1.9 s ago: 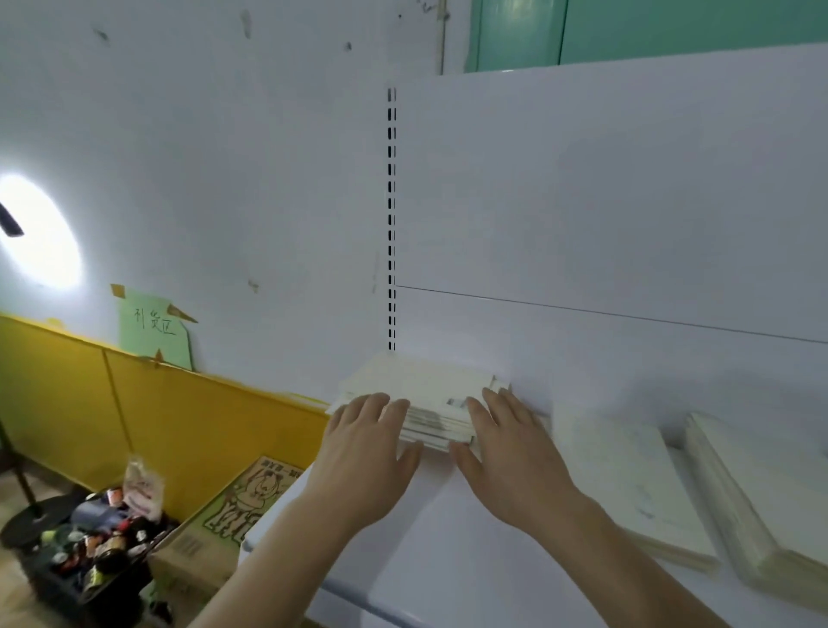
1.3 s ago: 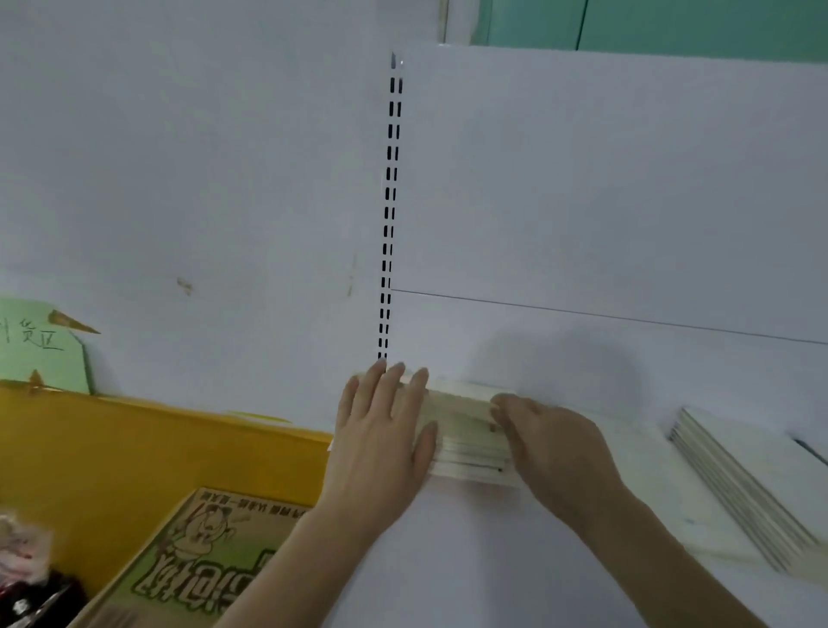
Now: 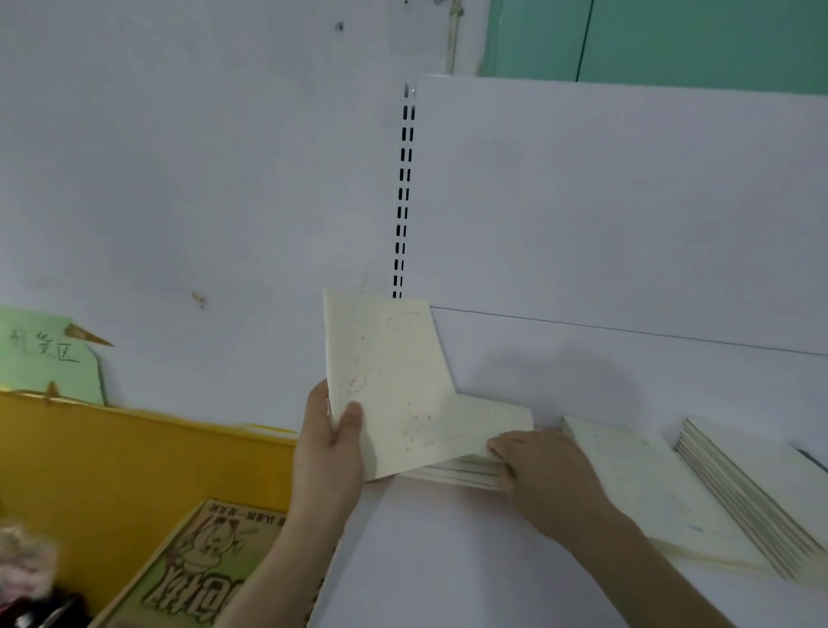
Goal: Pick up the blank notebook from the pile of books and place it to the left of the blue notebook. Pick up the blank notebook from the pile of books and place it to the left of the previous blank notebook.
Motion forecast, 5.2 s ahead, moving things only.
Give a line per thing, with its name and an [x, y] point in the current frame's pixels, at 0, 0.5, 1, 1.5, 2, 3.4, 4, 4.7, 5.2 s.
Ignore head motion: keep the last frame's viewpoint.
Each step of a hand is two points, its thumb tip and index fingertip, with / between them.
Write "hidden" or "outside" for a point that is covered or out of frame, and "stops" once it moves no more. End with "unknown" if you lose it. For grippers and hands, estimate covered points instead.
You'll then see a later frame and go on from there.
blank cream notebook: [391, 385] [393, 392] [448, 377] hidden hidden hidden hidden hidden hidden
blank cream notebook: [476, 425] [542, 347] [528, 405] [670, 473] [659, 476] [671, 482] stops
blank cream notebook: hidden [440, 421] [440, 421] [440, 421] [440, 421] [440, 421] [440, 421] [458, 428] [445, 386]
left hand: [352, 401]/[350, 375] [357, 408]/[353, 379] [468, 408]/[461, 392] [617, 469]/[610, 441] [629, 461]/[608, 465] [668, 542]/[620, 456] [531, 455]/[492, 434] [438, 444]/[434, 414] [438, 414]/[438, 397]
right hand: [505, 460]/[494, 458] [625, 369]/[602, 367] [601, 455]/[593, 491] [750, 524]/[727, 488] [733, 506]/[732, 501] [743, 567]/[692, 486] [601, 486]/[578, 438] [524, 478]/[513, 454] [486, 480]/[483, 453]

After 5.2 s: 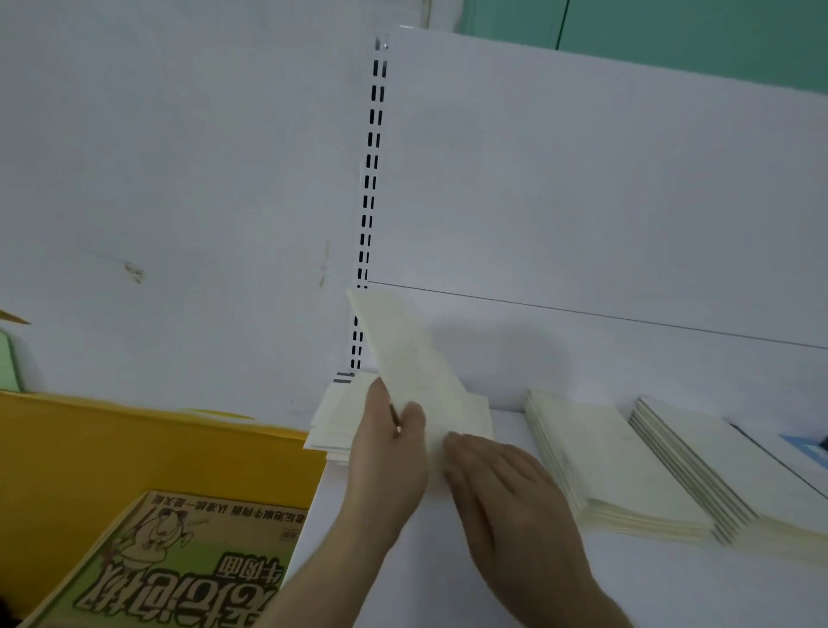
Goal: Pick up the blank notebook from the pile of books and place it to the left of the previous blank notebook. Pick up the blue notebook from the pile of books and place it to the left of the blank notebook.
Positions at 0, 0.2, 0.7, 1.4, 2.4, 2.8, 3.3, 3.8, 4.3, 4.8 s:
blank cream notebook: [414, 369] [401, 371] [381, 382] [381, 359] hidden hidden hidden hidden hidden hidden
blank cream notebook: [475, 416] [475, 416] [468, 422] [441, 386] [548, 418] [641, 458] [664, 449] [669, 456] stops
left hand: [408, 400]/[408, 381] [360, 387]/[363, 352] [330, 397]/[334, 359] [390, 394]/[398, 363] [491, 409]/[487, 368] [562, 426]/[538, 376] [584, 427]/[564, 389] [670, 473]/[579, 409] [640, 509]/[578, 421] [643, 509]/[576, 420]
right hand: [458, 467]/[454, 439] [502, 454]/[499, 412] [493, 476]/[485, 463] [430, 479]/[434, 429] [560, 475]/[597, 410] [645, 574]/[678, 443] [671, 522]/[663, 434] [688, 517]/[660, 465] [707, 524]/[652, 463] [690, 494]/[651, 436]

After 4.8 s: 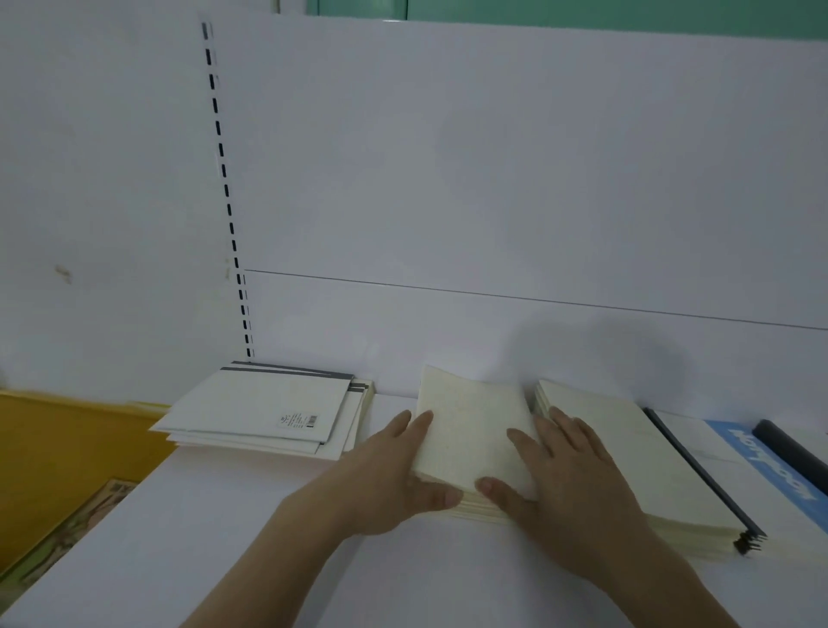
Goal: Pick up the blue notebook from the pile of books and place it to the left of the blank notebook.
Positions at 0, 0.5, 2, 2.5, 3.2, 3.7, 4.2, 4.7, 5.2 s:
blue-striped notebook: [259, 404] [259, 404] [252, 320] [209, 324] [221, 336] [280, 371] [472, 438] hidden hidden
blue-striped notebook: hidden hidden [257, 417] [252, 420] [273, 329] [291, 375] [586, 524] outside outside
left hand: [462, 490]/[430, 401] [314, 417]/[310, 377] [164, 346]/[169, 323] [127, 350]/[121, 326] [162, 354]/[169, 342] [248, 412]/[251, 378] [500, 547]/[458, 427] outside outside
right hand: [488, 472]/[506, 417] [335, 447]/[370, 420] [297, 378]/[320, 349] [316, 463]/[306, 444] [346, 361]/[334, 400] [370, 438]/[359, 413] outside/[758, 597] outside outside

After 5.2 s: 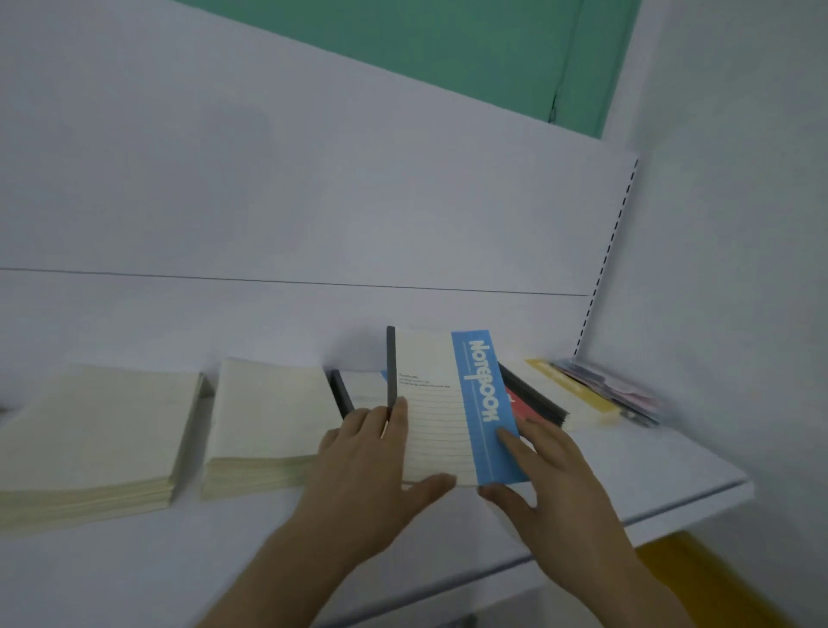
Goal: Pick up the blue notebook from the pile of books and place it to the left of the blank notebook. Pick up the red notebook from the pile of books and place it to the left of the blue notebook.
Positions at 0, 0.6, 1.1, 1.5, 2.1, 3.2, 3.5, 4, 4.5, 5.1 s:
blue-striped notebook: [454, 407] [415, 403] [409, 402] stops
left hand: [450, 461]/[404, 382] [419, 446]/[369, 415] [406, 453]/[359, 426] [405, 447]/[368, 402] [366, 444]/[330, 410] outside outside outside outside outside
right hand: [481, 495]/[496, 437] [442, 439]/[435, 401] [445, 439]/[425, 400] [434, 445]/[426, 412] [402, 461]/[391, 424] outside outside outside outside outside

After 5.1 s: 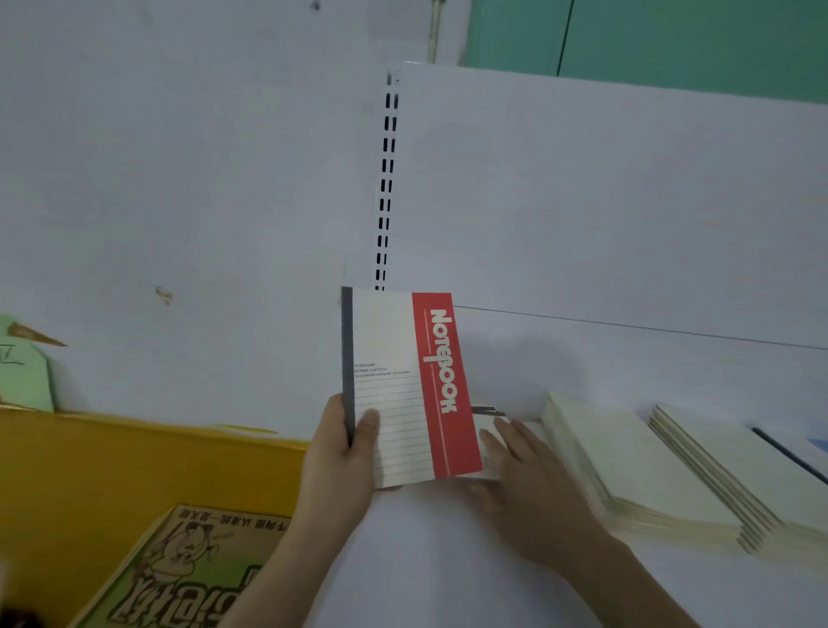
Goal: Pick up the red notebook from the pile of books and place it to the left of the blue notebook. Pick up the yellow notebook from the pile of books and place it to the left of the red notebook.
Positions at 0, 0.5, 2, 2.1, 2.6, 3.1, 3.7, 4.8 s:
red-striped notebook: [409, 387] [385, 387] hidden hidden hidden hidden hidden hidden
red-striped notebook: [483, 440] [498, 360] outside outside outside outside outside outside
left hand: [371, 409]/[375, 403] [349, 412]/[353, 408] outside outside outside outside outside outside
right hand: [474, 472]/[479, 423] [554, 386]/[551, 372] outside outside outside outside outside outside

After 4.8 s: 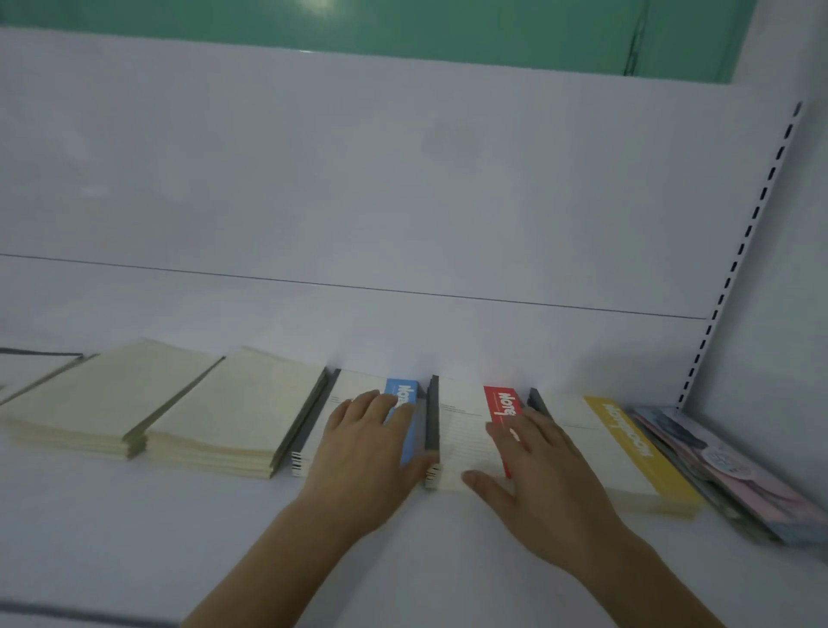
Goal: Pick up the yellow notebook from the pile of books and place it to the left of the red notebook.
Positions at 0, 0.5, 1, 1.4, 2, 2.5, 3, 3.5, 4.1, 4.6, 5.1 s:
yellow-striped notebook: [26, 370] [26, 370] [26, 370] [26, 370] [0, 372] outside outside outside outside hidden hidden
yellow-striped notebook: hidden hidden hidden hidden hidden hidden outside outside outside outside [377, 560]
left hand: [438, 446]/[415, 396] [13, 477]/[42, 449] outside outside outside outside outside outside outside outside [316, 547]/[324, 443]
right hand: [468, 469]/[489, 430] [23, 512]/[135, 437] outside outside outside outside outside outside outside outside outside

